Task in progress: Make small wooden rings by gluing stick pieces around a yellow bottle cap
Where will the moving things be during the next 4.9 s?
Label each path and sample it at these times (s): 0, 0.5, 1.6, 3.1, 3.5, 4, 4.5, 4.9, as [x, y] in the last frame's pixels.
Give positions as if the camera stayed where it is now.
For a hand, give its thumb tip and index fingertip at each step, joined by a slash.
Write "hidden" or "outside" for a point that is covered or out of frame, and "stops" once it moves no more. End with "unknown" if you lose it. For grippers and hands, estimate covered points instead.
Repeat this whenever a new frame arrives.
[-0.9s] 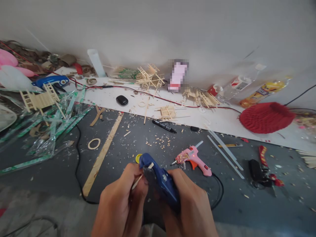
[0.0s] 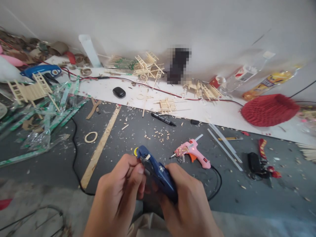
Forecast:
blue hand cutter: [157, 172] [157, 172] [155, 145] [162, 151] [160, 167] [160, 166] [157, 171] [157, 172]
short wooden stick: [144, 162] [143, 161] hidden [138, 154] [142, 156] [145, 157] [146, 159] [147, 159]
left hand: [138, 162]/[140, 188] [138, 166]/[140, 184] [146, 132]/[144, 134] [139, 154]/[135, 154] [136, 158]/[135, 159] [141, 164]/[143, 162] [150, 165]/[141, 163] [149, 165]/[139, 165]
right hand: [162, 194]/[161, 187] [160, 190]/[162, 188] [171, 155]/[169, 152] [156, 163]/[162, 169] [150, 179]/[163, 188] [155, 180]/[160, 183] [155, 185]/[155, 182] [152, 185]/[156, 187]

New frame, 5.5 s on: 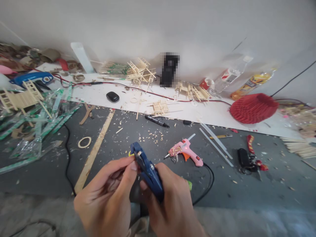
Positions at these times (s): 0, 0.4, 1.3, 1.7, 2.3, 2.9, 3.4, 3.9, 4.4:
blue hand cutter: [148, 171] [147, 169] [147, 142] [144, 136] [152, 133] [152, 136] [167, 147] [160, 163] [158, 162]
short wooden stick: [137, 157] [137, 155] hidden hidden hidden [123, 155] [138, 163] [141, 169] [142, 160]
left hand: [136, 159]/[129, 160] [131, 158]/[128, 159] [135, 122]/[132, 123] [130, 118]/[131, 117] [133, 133]/[131, 128] [129, 153]/[125, 152] [137, 162]/[143, 158] [142, 166]/[142, 168] [139, 161]/[141, 165]
right hand: [142, 184]/[148, 186] [143, 181]/[149, 187] [160, 151]/[160, 150] [153, 142]/[158, 137] [162, 137]/[164, 130] [159, 139]/[162, 131] [165, 158]/[165, 153] [157, 178]/[157, 178] [162, 172]/[165, 173]

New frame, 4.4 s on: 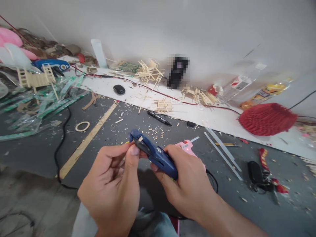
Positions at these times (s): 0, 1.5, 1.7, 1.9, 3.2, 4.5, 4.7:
blue hand cutter: [155, 154] [152, 132] [154, 130] [155, 130] [150, 176] [144, 169] [147, 142]
short wooden stick: [136, 143] hidden hidden hidden [136, 159] hidden hidden
left hand: [132, 143]/[134, 147] [143, 121]/[141, 121] unknown
right hand: [157, 165]/[161, 168] [164, 137]/[168, 134] [166, 133]/[169, 130] [165, 132]/[168, 128] [134, 188]/[136, 196] [160, 188]/[158, 181] [166, 155]/[163, 150]

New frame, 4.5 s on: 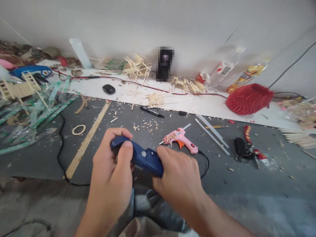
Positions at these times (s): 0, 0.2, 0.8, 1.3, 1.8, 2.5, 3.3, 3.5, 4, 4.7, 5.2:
blue hand cutter: [142, 157] [142, 135] [146, 122] [149, 125] [140, 136] [149, 156] [140, 151] [137, 134] [148, 125] [150, 122] [182, 118]
short wooden stick: hidden hidden hidden [113, 123] [111, 138] [130, 148] hidden hidden hidden hidden hidden
left hand: [129, 141]/[129, 140] [132, 120]/[130, 123] [131, 119]/[137, 123] [121, 122]/[120, 123] [109, 138]/[116, 136] [124, 148]/[127, 150] [126, 139]/[127, 139] [126, 121]/[125, 121] [135, 116]/[136, 117] [117, 120]/[120, 122] [142, 123]/[140, 123]
right hand: [159, 172]/[156, 166] [161, 144]/[158, 140] [158, 125]/[162, 122] [156, 127]/[160, 121] [138, 150]/[152, 155] [140, 171]/[149, 177] [159, 162]/[155, 158] [156, 141]/[153, 139] [164, 125]/[162, 127] [160, 123]/[158, 114] [185, 122]/[186, 112]

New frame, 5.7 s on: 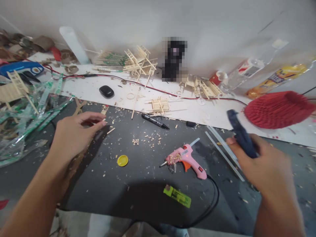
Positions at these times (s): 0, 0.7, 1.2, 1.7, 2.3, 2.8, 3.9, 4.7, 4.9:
blue hand cutter: [241, 134] [265, 138] [265, 147] [256, 165] [222, 234] hidden outside outside outside
long wooden stick: [135, 106] [135, 106] [137, 98] [115, 156] [140, 223] outside outside outside outside
left hand: [107, 122]/[103, 119] [126, 112]/[123, 108] [138, 110]/[136, 109] [115, 195]/[123, 168] outside outside outside outside outside
right hand: [229, 141]/[233, 141] [245, 145]/[244, 149] [244, 150]/[249, 167] unknown

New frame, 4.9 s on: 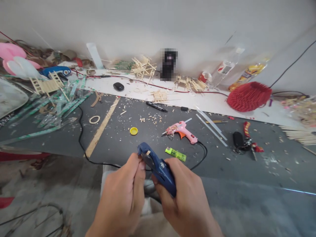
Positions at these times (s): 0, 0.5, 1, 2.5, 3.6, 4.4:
blue hand cutter: [158, 169] [158, 167] [156, 161] [144, 99] [152, 117] [153, 122]
long wooden stick: [145, 156] [146, 153] [145, 147] [130, 134] [131, 144] [140, 114]
left hand: [139, 163]/[145, 177] [138, 162]/[145, 176] [139, 156]/[145, 169] [139, 69]/[135, 70] [127, 109]/[131, 115] [141, 109]/[144, 130]
right hand: [159, 177]/[158, 177] [156, 176]/[158, 176] [159, 171]/[158, 174] [153, 113]/[155, 113] [159, 118]/[161, 112] [149, 129]/[152, 134]

